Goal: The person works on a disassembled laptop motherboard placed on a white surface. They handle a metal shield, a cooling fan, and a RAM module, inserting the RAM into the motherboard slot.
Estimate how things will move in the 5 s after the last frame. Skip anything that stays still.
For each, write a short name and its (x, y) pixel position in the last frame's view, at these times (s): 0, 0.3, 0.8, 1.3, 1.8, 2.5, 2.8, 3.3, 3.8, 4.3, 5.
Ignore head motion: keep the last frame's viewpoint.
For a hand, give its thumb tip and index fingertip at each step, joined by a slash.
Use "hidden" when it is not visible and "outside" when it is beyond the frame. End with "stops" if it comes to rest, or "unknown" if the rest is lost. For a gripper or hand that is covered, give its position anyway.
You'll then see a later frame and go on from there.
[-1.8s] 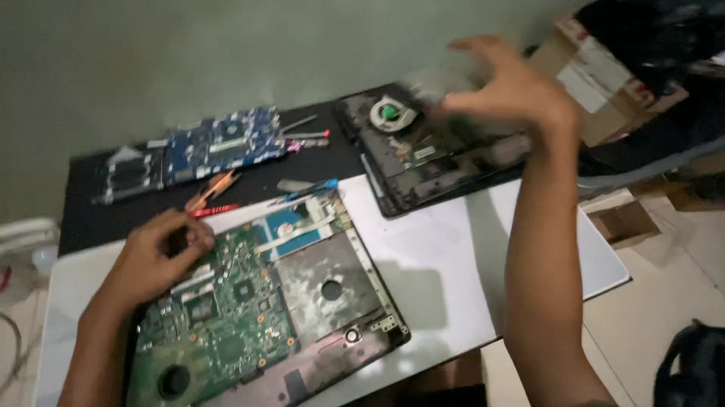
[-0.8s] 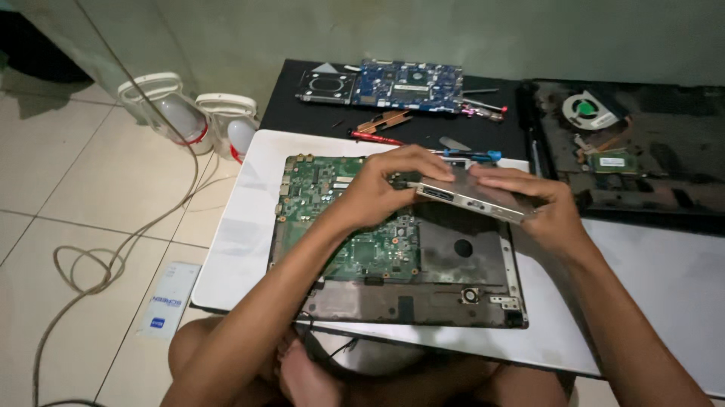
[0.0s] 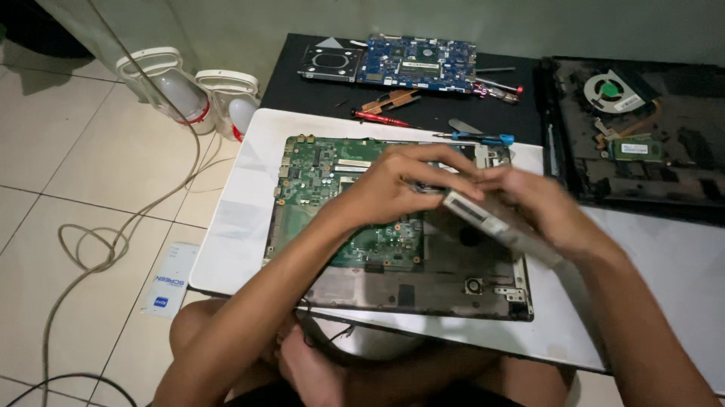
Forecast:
laptop chassis with green motherboard: (397, 230) (397, 230) (397, 230) (397, 230) (402, 228) (401, 224) (411, 220) (414, 221) (410, 228) (403, 233) (402, 234)
silver metal optical drive: (501, 220) (504, 229) (537, 178) (490, 193) (586, 143) (576, 142) (573, 153) (602, 147) (578, 165) (509, 219) (487, 241)
left hand: (459, 198)/(479, 190) (454, 198)/(482, 196) (443, 175)/(461, 138) (455, 212)/(459, 180) (456, 169)/(432, 140) (468, 142)/(423, 154) (473, 127)/(425, 141) (490, 104)/(458, 128) (486, 139)/(428, 144) (469, 152)/(421, 155) (436, 182)/(438, 165)
right hand: (508, 177)/(476, 183) (484, 192)/(464, 189) (548, 153)/(524, 141) (509, 160)/(497, 146) (600, 133)/(578, 131) (604, 127)/(592, 142) (625, 126)/(621, 111) (636, 128)/(620, 141) (610, 140)/(605, 114) (532, 187)/(537, 152) (497, 211)/(520, 194)

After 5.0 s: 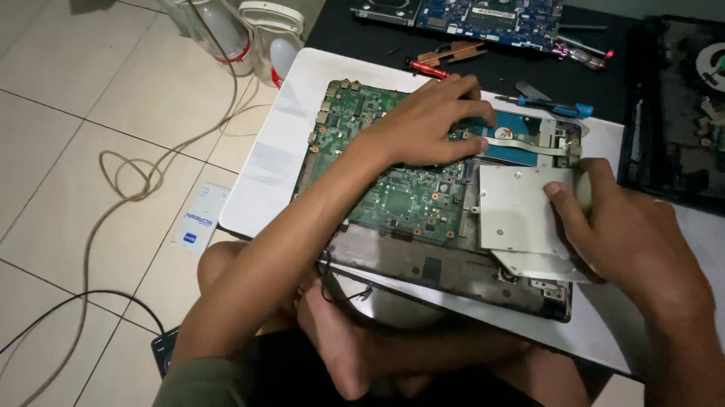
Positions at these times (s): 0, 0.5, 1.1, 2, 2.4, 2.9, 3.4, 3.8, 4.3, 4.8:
laptop chassis with green motherboard: (436, 200) (435, 197) (427, 188) (425, 184) (426, 187) (426, 185) (425, 189) (431, 198) (419, 180) (431, 206)
silver metal optical drive: (532, 220) (519, 221) (505, 209) (497, 202) (506, 212) (513, 210) (513, 212) (512, 212) (502, 171) (514, 149)
left hand: (487, 145)/(492, 127) (467, 163)/(491, 126) (462, 172)/(489, 124) (463, 168)/(489, 120) (463, 168)/(485, 124) (465, 171)/(504, 156) (465, 181)/(489, 158) (462, 184)/(493, 158) (451, 171)/(476, 135) (467, 169)/(481, 120)
right hand: (553, 187)/(583, 173) (539, 186)/(584, 179) (481, 280)/(480, 177) (475, 262)/(461, 175) (475, 243)/(466, 183) (589, 201)/(606, 174) (548, 205)/(577, 202) (550, 209)/(580, 191) (537, 153)/(557, 137) (535, 116)/(542, 105)

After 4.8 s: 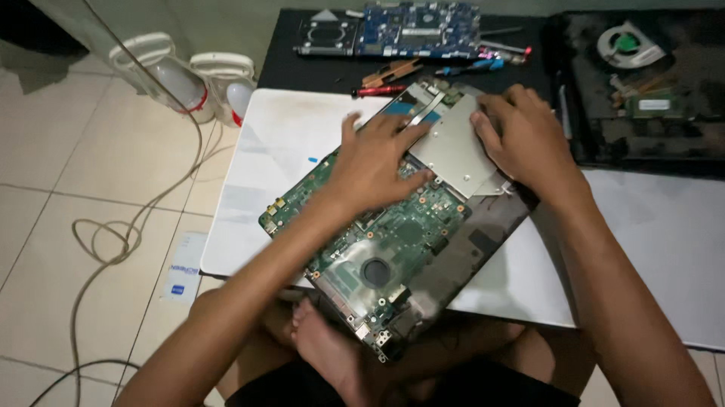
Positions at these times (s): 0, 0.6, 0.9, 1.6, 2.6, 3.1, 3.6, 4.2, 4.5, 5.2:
silver metal optical drive: (464, 149) (467, 151) (464, 152) (467, 151) (449, 152) (477, 146) (465, 148) (472, 154) stops
cooling fan with copper heat pipe: (629, 47) (629, 47) (629, 47) (629, 47) (629, 47) (629, 47) (629, 47) (626, 43) (624, 43) (660, 10)
left hand: (426, 175)/(429, 129) (422, 166)/(441, 143) (423, 165)/(439, 143) (419, 167)/(438, 148) (400, 150)/(424, 136) (419, 145)/(436, 125) (443, 120)/(429, 120) (464, 105)/(467, 95) stops
right hand: (476, 117)/(480, 106) (458, 133)/(478, 101) (457, 135)/(478, 103) (462, 145)/(480, 102) (449, 159)/(459, 109) (688, 59)/(689, 41) (469, 154)/(471, 123) (608, 47)/(641, 1) (602, 56)/(639, 3) (621, 31)/outside

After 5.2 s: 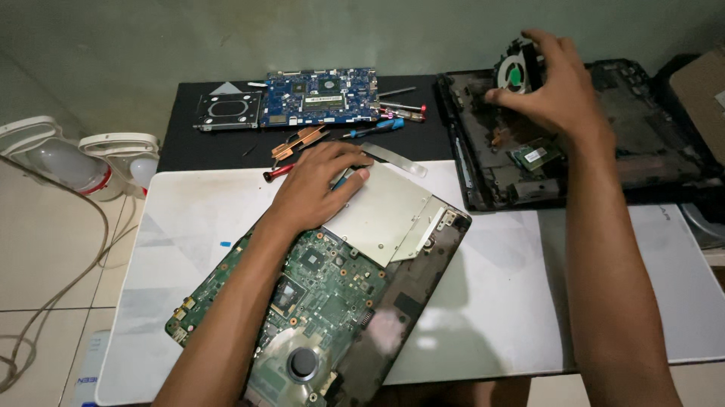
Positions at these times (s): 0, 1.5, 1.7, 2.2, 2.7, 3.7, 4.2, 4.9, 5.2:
laptop chassis with green motherboard: (321, 288) (322, 285) (319, 285) (319, 287) (322, 285) (345, 284) (344, 287) (357, 293) (355, 305)
cooling fan with copper heat pipe: (518, 74) (365, 186) (363, 185) (364, 185) (365, 186) (361, 183) (361, 183) (362, 199) (368, 195)
green RAM module with white label: (536, 155) (535, 154) (533, 159) (524, 158) (522, 155) (384, 201) (367, 201) (334, 236) (334, 236)
left hand: (365, 173)/(373, 162) (356, 169)/(353, 151) (356, 169)/(351, 151) (356, 169)/(351, 152) (356, 169)/(353, 152) (305, 177)/(300, 173) (295, 235)/(279, 205) (344, 193)/(343, 162) (372, 190)/(375, 157)
right hand: (490, 96)/(524, 31) (536, 144)/(537, 137) (517, 164)/(536, 145) (522, 168)/(526, 138) (516, 162)/(528, 134) (365, 233)/(365, 208) (345, 241)/(353, 219) (389, 218)/(374, 202) (391, 351)/(392, 326)

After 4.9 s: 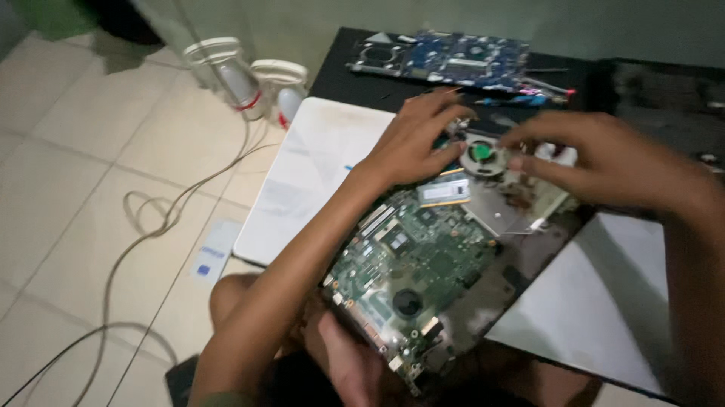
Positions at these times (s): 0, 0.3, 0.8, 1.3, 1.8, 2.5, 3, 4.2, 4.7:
laptop chassis with green motherboard: (447, 243) (443, 252) (427, 262) (427, 254) (430, 258) (422, 228) (419, 237) (451, 226) (451, 226)
cooling fan with copper heat pipe: (485, 155) (487, 157) (439, 162) (476, 155) stops
green RAM module with white label: (443, 190) (443, 190) (443, 190) (443, 190) (443, 190) (443, 190) (443, 190) (488, 149) (476, 91)
blue RAM module: hidden hidden hidden hidden hidden hidden hidden (486, 161) (442, 103)
left hand: (468, 147)/(473, 121) (492, 154)/(501, 127) (450, 155)/(453, 126) (409, 137)/(410, 110) (384, 173)/(391, 148) (424, 141)/(441, 125) (404, 162)/(405, 149) (453, 131)/(466, 137) (435, 108)/(443, 93)
right hand: (509, 176)/(496, 161) (470, 296)/(476, 277) (499, 300)/(495, 266) (504, 268)/(512, 214) (506, 270)/(514, 220) (444, 339)/(478, 275) (468, 321)/(470, 282) (500, 156)/(498, 162) (486, 100)/(478, 100)

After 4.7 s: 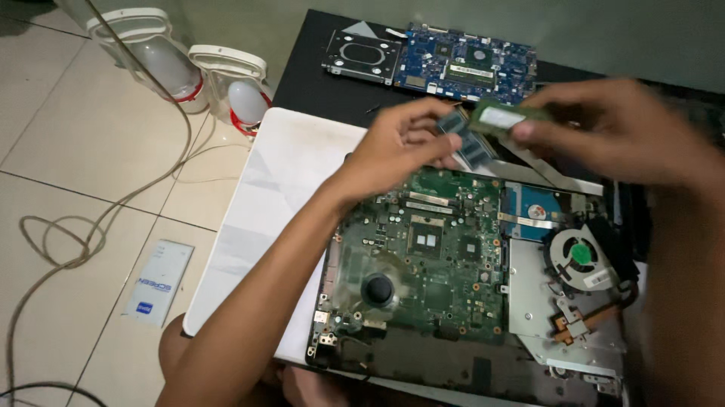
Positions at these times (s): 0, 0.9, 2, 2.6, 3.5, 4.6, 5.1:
green RAM module with white label: (505, 120) (481, 212) stops
blue RAM module: (466, 138) (474, 122) (439, 169) (434, 173) (442, 167) (436, 173) (434, 177)
left hand: (459, 145)/(466, 123) (465, 153)/(449, 149) (426, 161)/(422, 162) (414, 158)/(418, 166) (397, 186)/(413, 181) (401, 181)/(411, 180) (397, 188)/(409, 180)
right hand: (522, 138)/(506, 132) (487, 141)/(483, 142) (454, 167)/(439, 160) (449, 168)/(433, 162) (457, 162)/(446, 158) (449, 165)/(437, 164) (449, 170)/(438, 169)

